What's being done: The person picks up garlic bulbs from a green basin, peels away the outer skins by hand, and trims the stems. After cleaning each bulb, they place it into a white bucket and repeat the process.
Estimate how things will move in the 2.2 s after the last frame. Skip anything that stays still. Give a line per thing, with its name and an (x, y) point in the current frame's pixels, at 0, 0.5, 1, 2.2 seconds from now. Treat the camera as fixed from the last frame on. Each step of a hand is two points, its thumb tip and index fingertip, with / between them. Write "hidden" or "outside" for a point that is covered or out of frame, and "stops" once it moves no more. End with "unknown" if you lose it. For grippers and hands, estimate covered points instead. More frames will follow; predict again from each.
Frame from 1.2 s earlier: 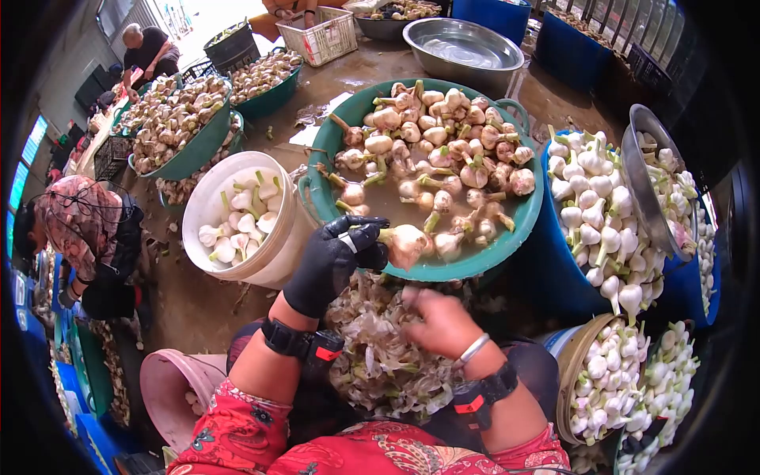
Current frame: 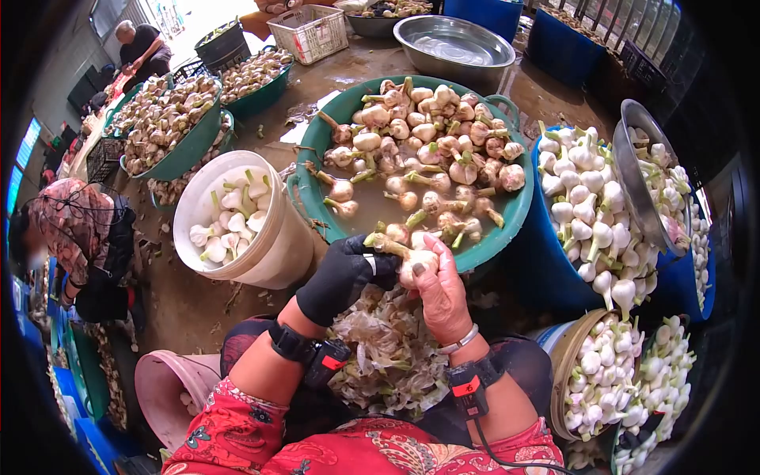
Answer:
garlic bulb with green stem: (417, 267) (414, 297) (412, 295) (397, 285)
left hand: (394, 260)/(399, 254) (388, 270)/(398, 251) (402, 276)/(405, 267) (397, 273)/(400, 255)
right hand: (422, 265)/(419, 243) (431, 276)/(397, 290) (418, 267)/(412, 265) (418, 288)/(418, 282)

